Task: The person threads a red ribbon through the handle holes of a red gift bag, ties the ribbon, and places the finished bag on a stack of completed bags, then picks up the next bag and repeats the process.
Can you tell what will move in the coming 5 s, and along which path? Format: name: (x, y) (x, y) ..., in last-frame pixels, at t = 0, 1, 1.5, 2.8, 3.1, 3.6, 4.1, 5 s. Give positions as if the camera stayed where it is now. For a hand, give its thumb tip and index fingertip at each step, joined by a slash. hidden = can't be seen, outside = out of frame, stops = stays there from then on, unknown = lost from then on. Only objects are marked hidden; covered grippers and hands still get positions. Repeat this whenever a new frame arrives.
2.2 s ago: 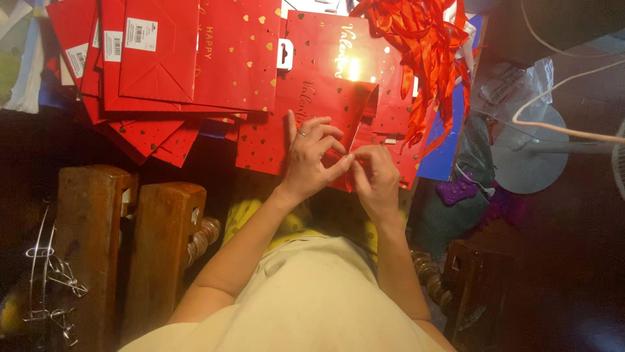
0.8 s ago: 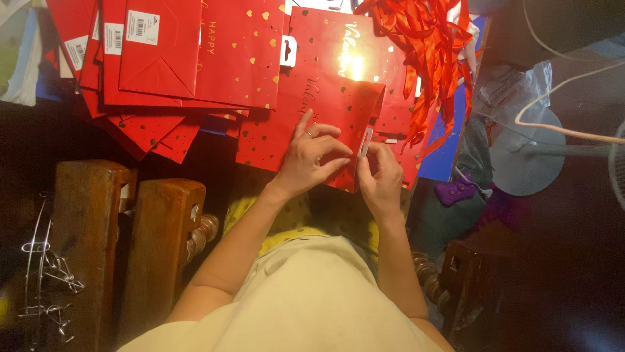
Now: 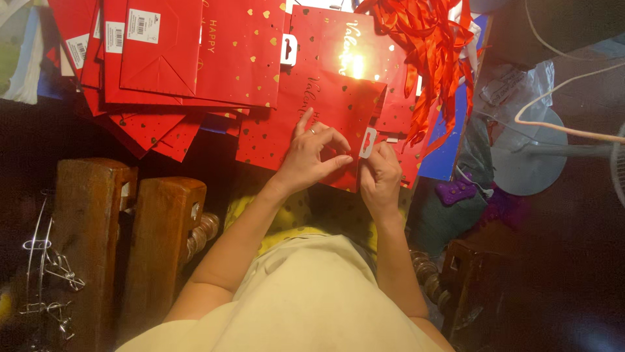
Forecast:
red Valentine gift bag: (308, 127) (307, 126) (305, 128) (304, 130) (303, 131) (369, 135) (347, 111) (315, 124)
pile of red ribbons: (429, 44) (429, 44) (429, 44) (415, 28) (430, 46) stops
left hand: (350, 160)/(343, 151) (346, 161)/(341, 159) (354, 164)/(345, 153) (338, 158)/(331, 149) (327, 146)/(322, 137) (341, 185)/(330, 185) (366, 145)/(360, 140) (370, 137)/(355, 128)
right hand: (364, 159)/(360, 154) (358, 164)/(354, 150) (360, 167)/(357, 153) outside (377, 151)/(376, 126) (429, 136)/(441, 127) (396, 141)/(396, 124) (369, 140)/(366, 131)

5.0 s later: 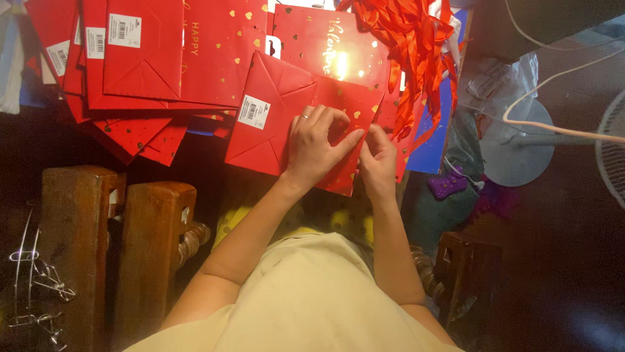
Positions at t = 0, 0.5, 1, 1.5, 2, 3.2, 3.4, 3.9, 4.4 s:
red ribbon handle: hidden hidden (347, 125) (339, 133) (332, 136) (343, 124) (326, 134) stops
left hand: (358, 134)/(343, 125) (357, 131)/(349, 130) (337, 124)/(337, 130) (351, 138)/(346, 118) (320, 102)/(325, 105) (355, 127)/(353, 115) (340, 109)/(339, 107) (350, 121)/(345, 118) (350, 121)/(341, 117)
right hand: (358, 136)/(354, 128) (359, 141)/(355, 135) (369, 134)/(367, 122) (373, 132)/(371, 131) (368, 127)/(363, 129) (364, 130)/(361, 122) (362, 127)/(357, 121) (361, 127)/(358, 122) (364, 123)/(359, 120)

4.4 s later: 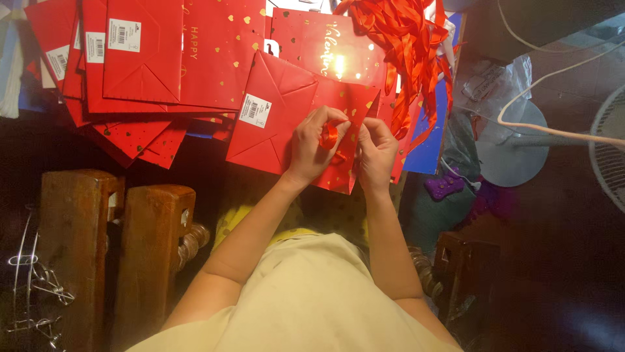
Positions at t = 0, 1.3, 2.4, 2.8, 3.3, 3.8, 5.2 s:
red ribbon handle: (329, 137) (327, 100) (329, 89) (307, 90) (355, 151) (356, 152) (347, 154)
left hand: (347, 123)/(339, 120) (349, 155)/(338, 154) (343, 157)/(330, 155) (342, 156)/(330, 154) (342, 154)/(331, 153) (343, 154)/(332, 152) (340, 150)/(330, 148)
right hand: (361, 125)/(357, 122) (365, 154)/(360, 143) (366, 152)/(365, 149) (347, 160)/(349, 148) (365, 147)/(368, 143) (365, 147)/(367, 143) (347, 159)/(346, 150)

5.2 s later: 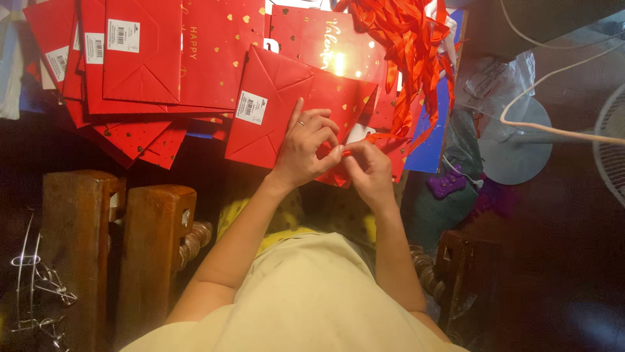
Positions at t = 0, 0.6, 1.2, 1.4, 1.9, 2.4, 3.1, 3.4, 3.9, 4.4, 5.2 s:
red Valentine gift bag: (300, 115) (299, 114) (300, 114) (300, 114) (299, 114) (300, 116) (302, 119) (300, 118) (218, 55) (188, 44) (173, 33)
pile of red ribbons: (408, 42) (408, 42) (408, 42) (408, 42) (408, 42) (408, 42) (392, 20) (402, 38) stops
left hand: (341, 149)/(331, 147) (341, 148)/(331, 146) (342, 156)/(334, 149) (336, 159)/(337, 146) (330, 157)/(332, 153) (343, 164)/(335, 150) (343, 187)/(343, 158) (330, 187)/(346, 155) (249, 108)/(267, 98) (267, 96)/(259, 73) (363, 139)/(357, 98)
right hand: (348, 158)/(347, 149) (344, 157)/(346, 152) (347, 155)/(349, 153) (348, 155)/(349, 154) (352, 160)/(346, 154) (369, 152)/(363, 146) (430, 9)/outside (399, 84)/(403, 62) (394, 115)/(394, 99) (355, 128)/(354, 114) (376, 113)/(384, 84)

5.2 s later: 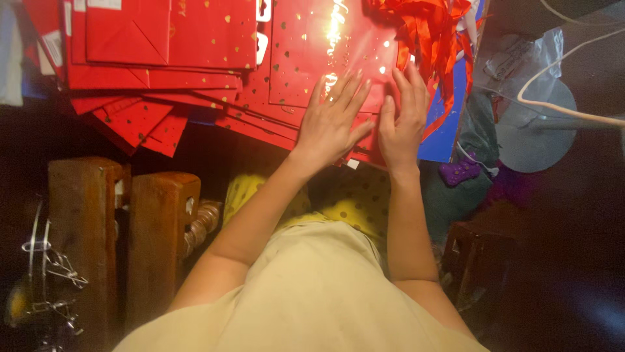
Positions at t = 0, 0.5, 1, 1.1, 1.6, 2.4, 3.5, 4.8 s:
red Valentine gift bag: (332, 51) (332, 51) (332, 51) (332, 51) (331, 84) (326, 107) (314, 115) (314, 115)
pile of red ribbons: (430, 31) (435, 19) outside (454, 19) stops
red ribbon handle: hidden (400, 69) (400, 69) (400, 69) (391, 92) (382, 120) (361, 119) (355, 129)
left hand: (372, 125)/(367, 82) (358, 145)/(346, 100) (343, 157)/(333, 116) (338, 162)/(329, 122) (362, 113)/(363, 95) (371, 123)/(362, 122) (346, 127)/(340, 131) (350, 120)/(346, 108)

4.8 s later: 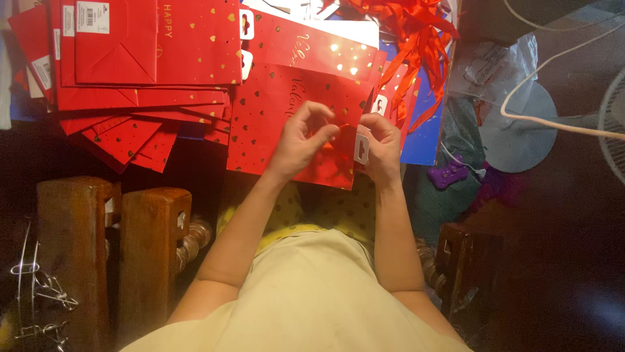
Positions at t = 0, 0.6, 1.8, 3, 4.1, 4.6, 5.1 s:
red ribbon handle: (334, 135) (319, 136) (301, 122) (262, 106) (265, 103) (281, 102) (282, 108)
left hand: (336, 129)/(332, 117) (314, 110)/(313, 103) (328, 113)/(325, 116) (345, 163)/(336, 156) (343, 155)/(331, 151) (341, 152)/(332, 146) (339, 149)/(330, 145)
right hand: (359, 127)/(355, 124) (356, 125)/(352, 123) (354, 123)/(350, 117) (358, 121)/(353, 114) (354, 153)/(356, 151) (352, 152)/(360, 134) (366, 137)/(369, 138)

